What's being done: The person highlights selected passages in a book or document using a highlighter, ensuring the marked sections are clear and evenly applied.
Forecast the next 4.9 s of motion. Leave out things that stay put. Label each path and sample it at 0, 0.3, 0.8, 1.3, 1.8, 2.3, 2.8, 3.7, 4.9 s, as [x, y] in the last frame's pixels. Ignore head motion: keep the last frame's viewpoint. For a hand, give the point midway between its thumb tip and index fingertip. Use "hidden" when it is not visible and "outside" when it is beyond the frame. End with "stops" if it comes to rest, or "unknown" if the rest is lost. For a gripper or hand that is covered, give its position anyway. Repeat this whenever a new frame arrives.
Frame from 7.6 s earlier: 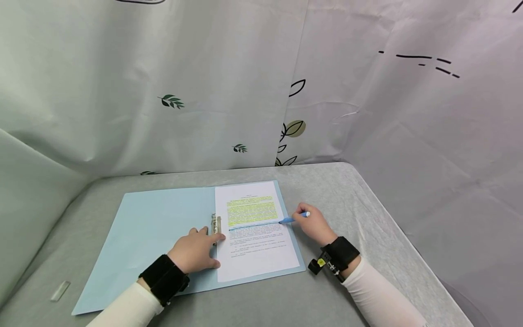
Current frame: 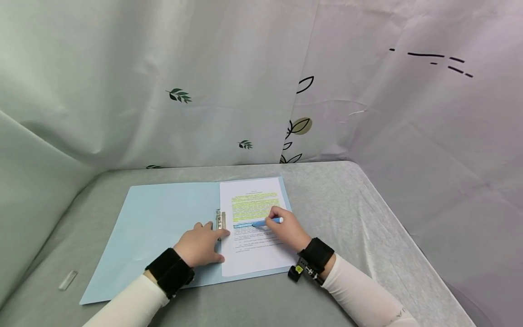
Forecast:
blue highlighter: [267, 222] [268, 222] [270, 223] [272, 222] [274, 222] [276, 222] [278, 222] [281, 221] [285, 220]
right hand: [265, 224] [266, 224] [267, 224] [269, 224] [271, 224] [273, 224] [275, 224] [278, 224] [282, 223]

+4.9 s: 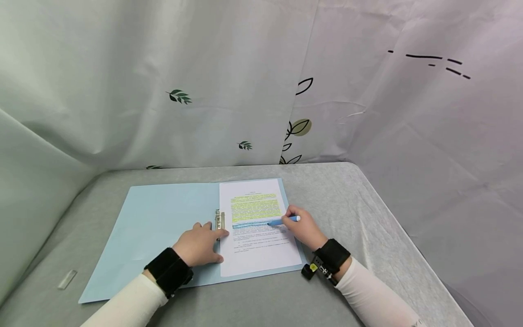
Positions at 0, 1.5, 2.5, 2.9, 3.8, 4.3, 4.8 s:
blue highlighter: [284, 221] [289, 220] [294, 220] [295, 219] [300, 218] stops
right hand: [281, 223] [287, 223] [292, 222] [294, 222] [298, 221] [300, 221] [295, 217]

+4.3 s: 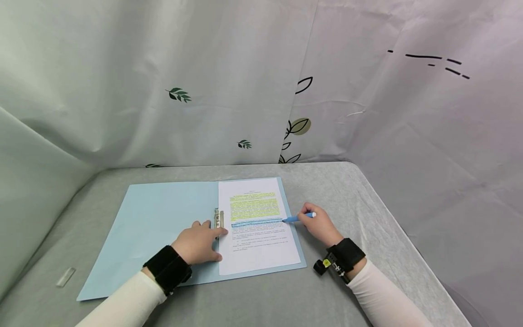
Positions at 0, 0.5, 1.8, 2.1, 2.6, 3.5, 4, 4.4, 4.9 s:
blue highlighter: [299, 217] [298, 216] [292, 219] [290, 220] [290, 221] [290, 219] [306, 208] stops
left hand: [219, 250] [219, 250] [230, 258] [241, 267] [242, 267] [245, 267] [239, 261] [241, 263] [241, 257]
right hand: [298, 220] [294, 216] [283, 237] [281, 240] [281, 241] [279, 234] [294, 215] [298, 207] [298, 205]

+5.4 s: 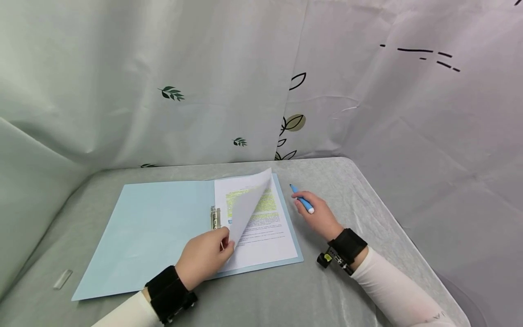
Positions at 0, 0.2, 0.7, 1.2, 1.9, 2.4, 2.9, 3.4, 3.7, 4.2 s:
blue highlighter: [302, 199] [294, 200] [252, 205] [226, 207] [219, 212] [218, 215] [229, 208] [248, 200] [245, 208] [243, 215]
printed page with yellow and blue highlighting: [244, 211] [229, 211] [203, 207] [191, 219] [182, 225] stops
left hand: [224, 250] [215, 257] [201, 266] [196, 273] [205, 278] [222, 255] [221, 252] [222, 248] stops
right hand: [290, 201] [281, 203] [242, 217] [215, 221] [208, 223] [207, 226] [217, 214] [235, 200] [233, 210] [232, 218]

